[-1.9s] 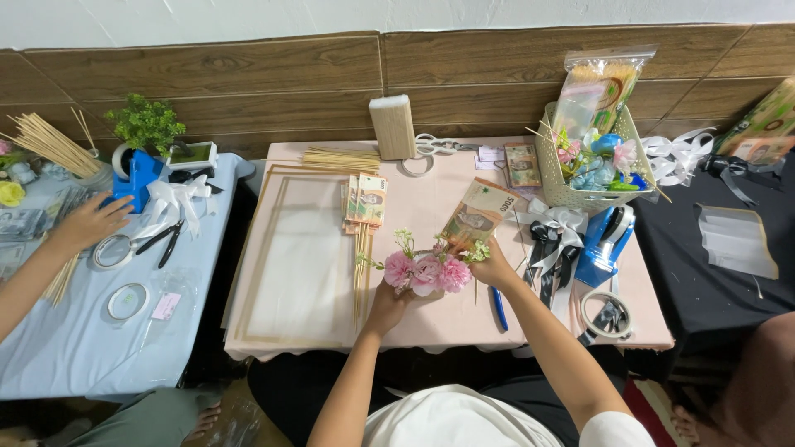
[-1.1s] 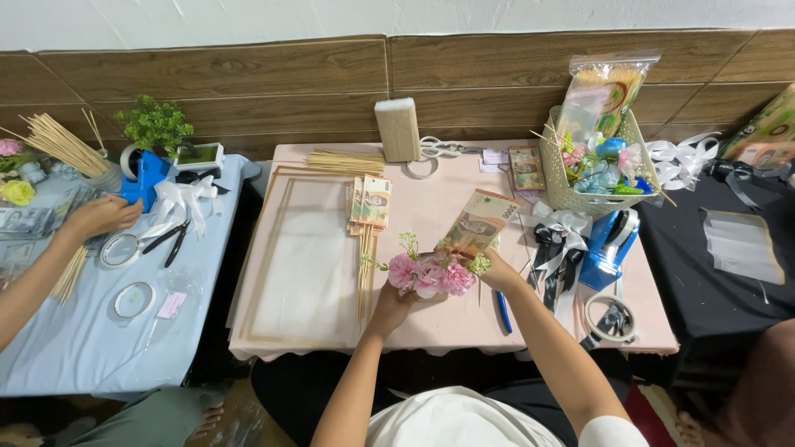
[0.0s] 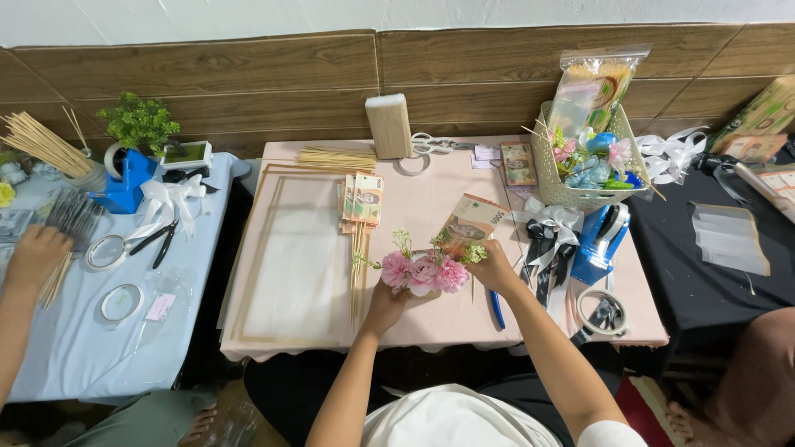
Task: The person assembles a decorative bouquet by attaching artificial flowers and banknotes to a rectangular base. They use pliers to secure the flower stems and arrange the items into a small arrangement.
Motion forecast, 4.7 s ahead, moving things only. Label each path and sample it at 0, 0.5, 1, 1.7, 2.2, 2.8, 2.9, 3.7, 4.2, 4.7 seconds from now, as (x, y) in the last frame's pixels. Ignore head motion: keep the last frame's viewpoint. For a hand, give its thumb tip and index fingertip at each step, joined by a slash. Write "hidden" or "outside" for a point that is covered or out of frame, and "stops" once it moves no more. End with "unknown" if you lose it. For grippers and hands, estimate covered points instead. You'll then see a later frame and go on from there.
rectangular base with pink flowers: (422, 278) (422, 278) (422, 277) (442, 256) (449, 252) (441, 258) (440, 259) (439, 261) (440, 272) (439, 275)
banknote on a skewer: (472, 225) (470, 227) (470, 225) (489, 184) (506, 187) (485, 189) (485, 189) (485, 189) (482, 205) (479, 209)
banknote on a skewer: hidden hidden hidden hidden hidden hidden hidden (367, 197) (310, 152) (395, 134)
left hand: (421, 291)/(407, 263) (421, 289)/(408, 262) (421, 290)/(408, 262) (438, 272)/(423, 257) (365, 254)/(361, 250) (361, 249)/(356, 245) (360, 247)/(357, 245) (360, 245)/(361, 245) (371, 211)/(372, 210) (424, 216)/(426, 210)
right hand: (449, 259)/(449, 253) (454, 258)/(452, 252) (446, 259)/(448, 254) (441, 290)/(450, 258) (443, 287)/(454, 261) (440, 289)/(451, 262) (440, 290)/(450, 263) (441, 291)/(450, 266) (443, 296)/(449, 273) (444, 298)/(447, 272)

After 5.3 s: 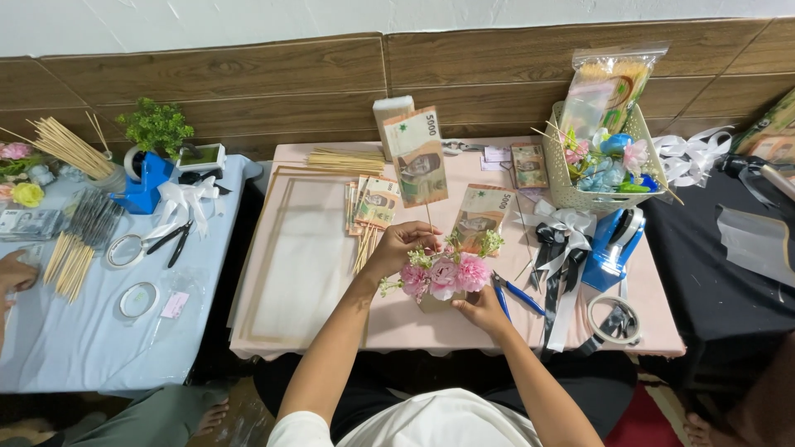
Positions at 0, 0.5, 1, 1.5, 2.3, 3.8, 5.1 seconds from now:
banknote on a skewer: (416, 158) (428, 175) (424, 191) (431, 208) (436, 187) (436, 204) (433, 213)
left hand: (436, 238)/(439, 233) (437, 248)/(439, 243) (441, 257)/(439, 254) (442, 268)/(440, 264) (438, 245)/(440, 234) (441, 254)/(435, 247) (441, 256)/(439, 247)

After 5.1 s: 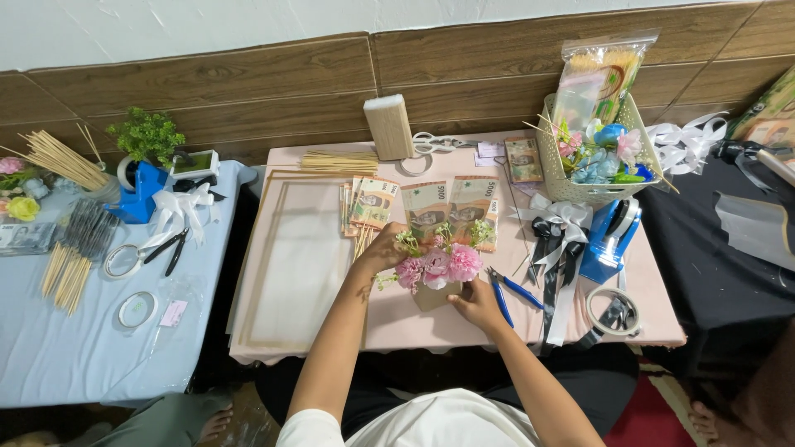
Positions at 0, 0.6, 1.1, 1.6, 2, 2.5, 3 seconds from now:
banknote on a skewer: (472, 210) (472, 210) (472, 210) (474, 195) stops
banknote on a skewer: (426, 211) (426, 207) (426, 206) (434, 193) stops
banknote on a skewer: hidden hidden hidden (348, 205) (348, 205) (346, 205) (350, 154)
left hand: (436, 254)/(434, 245) (442, 249)/(439, 240) (434, 244)/(433, 236) (363, 248)/(357, 243) (372, 251)/(363, 246) (348, 243)/(347, 243) (369, 218)/(365, 214)

